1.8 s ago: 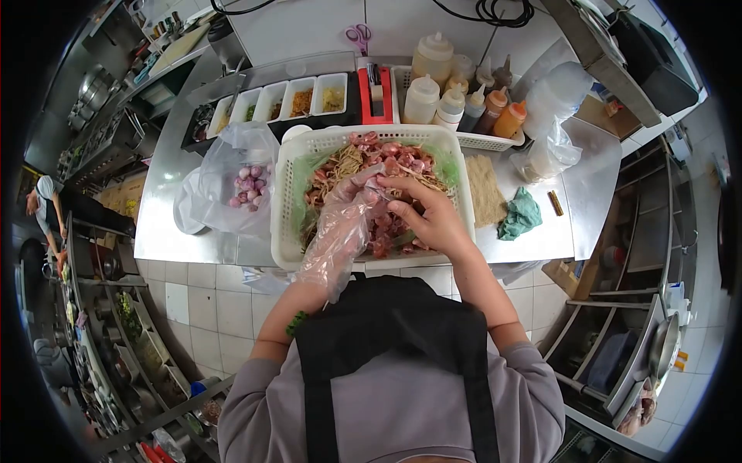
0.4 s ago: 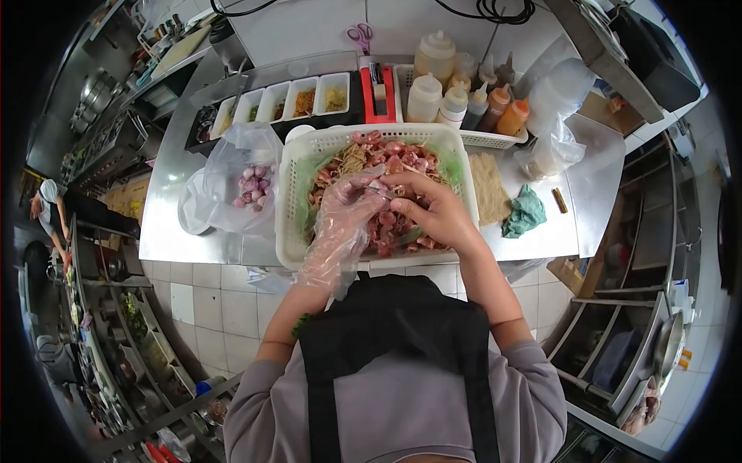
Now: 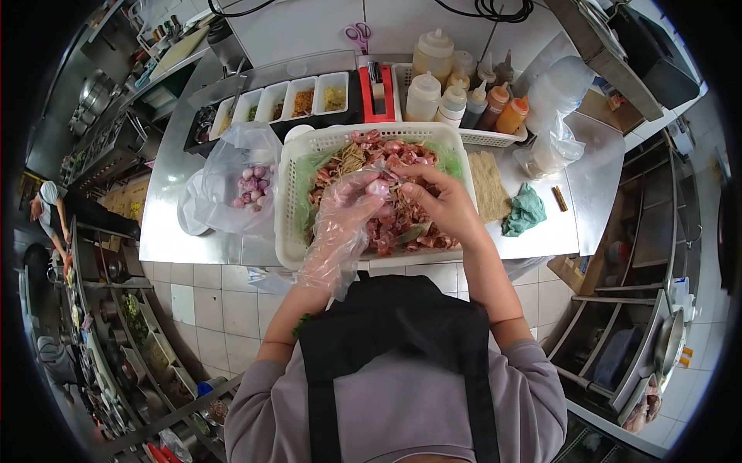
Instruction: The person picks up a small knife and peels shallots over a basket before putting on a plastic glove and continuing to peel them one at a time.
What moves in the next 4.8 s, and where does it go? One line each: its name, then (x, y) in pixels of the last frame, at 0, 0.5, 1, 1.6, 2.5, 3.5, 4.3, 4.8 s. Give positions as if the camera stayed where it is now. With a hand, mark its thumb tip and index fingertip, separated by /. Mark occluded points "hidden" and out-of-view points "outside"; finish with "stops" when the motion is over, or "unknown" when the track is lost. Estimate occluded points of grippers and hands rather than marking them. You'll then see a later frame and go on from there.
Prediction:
small knife with a dark brown handle: (400, 183) (398, 188) (395, 187) (409, 175) (411, 171) (389, 194) (394, 200) (397, 210)
small purple shallot: (378, 188) (373, 186) (369, 181) (374, 183) (369, 177) (358, 183) (371, 194) (374, 196)
left hand: (380, 195)/(375, 174) (376, 197)/(369, 176) (376, 190)/(367, 164) (382, 196)/(368, 161) (361, 182)/(361, 161) (354, 187)/(354, 172) (370, 200)/(366, 180) (372, 205)/(369, 177)
right hand: (405, 189)/(398, 172) (398, 199)/(389, 178) (398, 198)/(389, 179) (409, 195)/(402, 169) (411, 180)/(406, 160) (390, 205)/(378, 180) (398, 206)/(389, 193) (405, 214)/(393, 190)

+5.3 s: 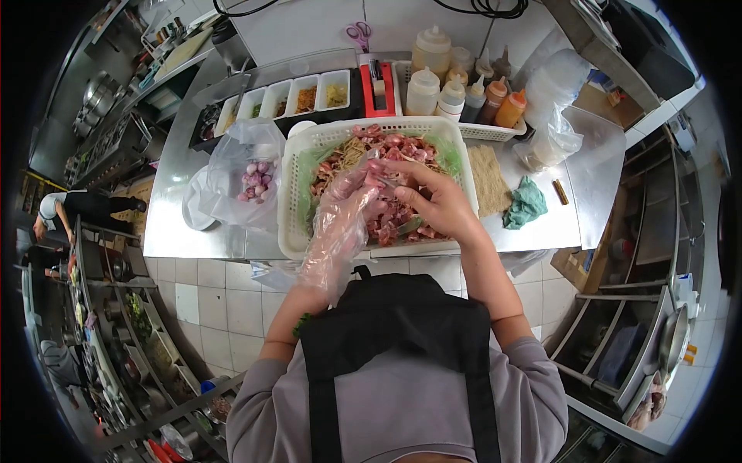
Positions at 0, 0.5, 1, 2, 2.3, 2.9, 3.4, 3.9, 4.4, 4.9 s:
small knife with a dark brown handle: (393, 185) (395, 175) (411, 158) (385, 178) (391, 168) (382, 180) (382, 181) (390, 169) (381, 181) (390, 178)
small purple shallot: (374, 178) (374, 178) (366, 174) (361, 178) (360, 175) (360, 179) (361, 180) (365, 178) stops
left hand: (375, 186)/(372, 165) (372, 187)/(365, 164) (357, 182)/(360, 164) (369, 186)/(359, 168) (364, 181)/(354, 162) (363, 183)/(355, 171) (365, 186)/(357, 170) (365, 187)/(358, 168) (365, 187)/(361, 174) (370, 187)/(365, 169)
right hand: (399, 190)/(389, 170) (399, 185)/(391, 166) (408, 165)/(404, 146) (384, 185)/(376, 169) (395, 176)/(385, 158) (383, 188)/(372, 168) (387, 194)/(373, 175) (394, 177)/(385, 159) (381, 194)/(373, 175) (394, 188)/(386, 170)

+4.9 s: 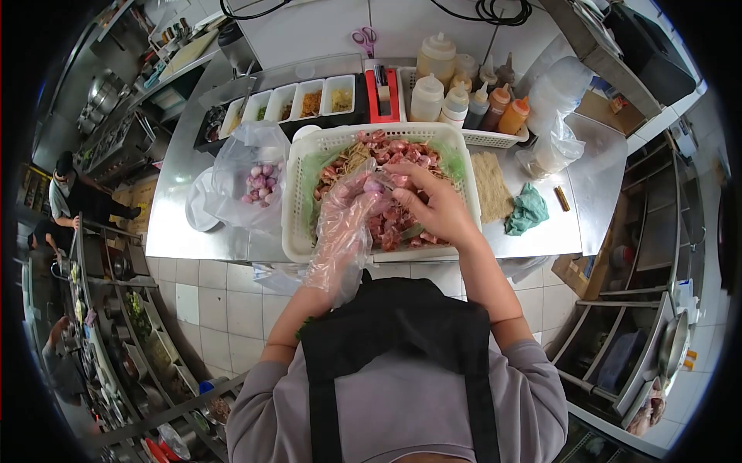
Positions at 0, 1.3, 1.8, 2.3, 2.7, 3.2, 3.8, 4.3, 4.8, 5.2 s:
small knife with a dark brown handle: (394, 184) (392, 188) (390, 179) (388, 185) (383, 180) (384, 185) (380, 183) (385, 179) (381, 183) (377, 184)
small purple shallot: (373, 186) (368, 180) (365, 177) (367, 184) (361, 172) (363, 182) (364, 171) (366, 176) (357, 170) (359, 170)
left hand: (375, 192)/(370, 175) (366, 188)/(364, 171) (372, 187)/(362, 167) (372, 197)/(366, 173) (365, 184)/(358, 162) (371, 190)/(358, 167) (366, 185)/(358, 165) (369, 184)/(362, 164) (351, 176)/(351, 161) (356, 180)/(354, 164)
right hand: (398, 194)/(391, 175) (398, 194)/(388, 175) (393, 188)/(385, 171) (389, 192)/(378, 171) (388, 189)/(378, 172) (388, 195)/(378, 176) (381, 190)/(374, 177) (388, 184)/(378, 175) (388, 191)/(384, 169) (386, 194)/(376, 170)

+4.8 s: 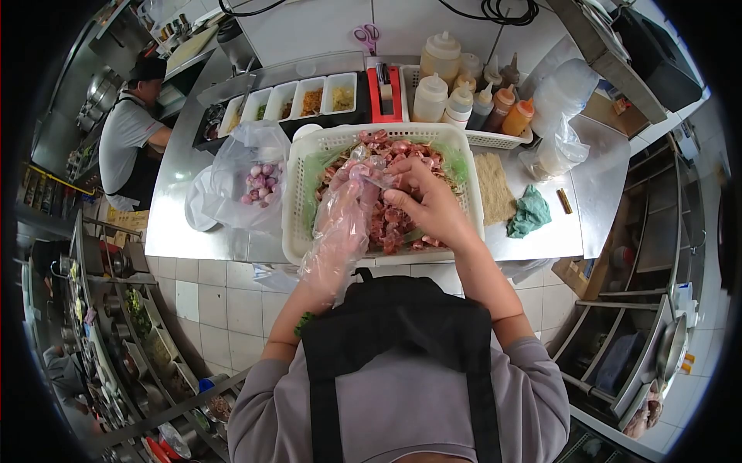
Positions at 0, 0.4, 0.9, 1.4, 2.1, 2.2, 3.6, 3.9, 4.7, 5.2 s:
small knife with a dark brown handle: (384, 188) (380, 188) (386, 172) (418, 165) (338, 238) (332, 235) (447, 150) (468, 209) (462, 221) (451, 189)
small purple shallot: (359, 174) (361, 173) (356, 172) (236, 170) hidden hidden hidden hidden hidden hidden
left hand: (353, 180)/(353, 164) (358, 184)/(356, 167) (360, 185)/(342, 165) (243, 171)/(234, 161) (354, 68)/(355, 65) (356, 64)/(355, 63) (323, 88)/(301, 67) (357, 190)/(370, 178) (365, 198)/(366, 190) (375, 198)/(376, 180)
right hand: (391, 196)/(387, 172) (389, 199)/(379, 174) (389, 180)/(379, 161) (422, 173)/(425, 162) (348, 244)/(337, 226) (346, 241)/(333, 227) (447, 152)/(441, 146) (449, 205)/(443, 192) (451, 220)/(446, 210) (452, 197)/(450, 183)

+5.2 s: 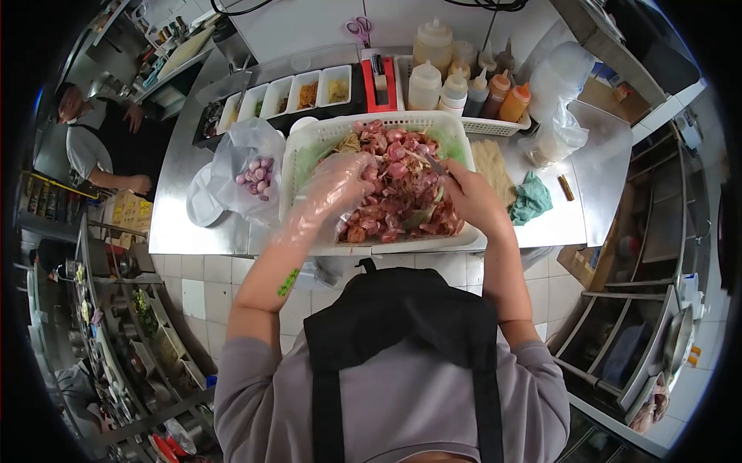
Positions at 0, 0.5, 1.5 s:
small knife with a dark brown handle: (445, 174) (406, 202) (379, 169)
reddish shallot: (370, 174) (334, 173) (351, 162)
left hand: (369, 186)/(370, 168) (340, 181)/(333, 170) (344, 161)/(360, 153)
right hand: (446, 182)/(444, 169) (400, 186)/(392, 163) (384, 177)/(378, 149)

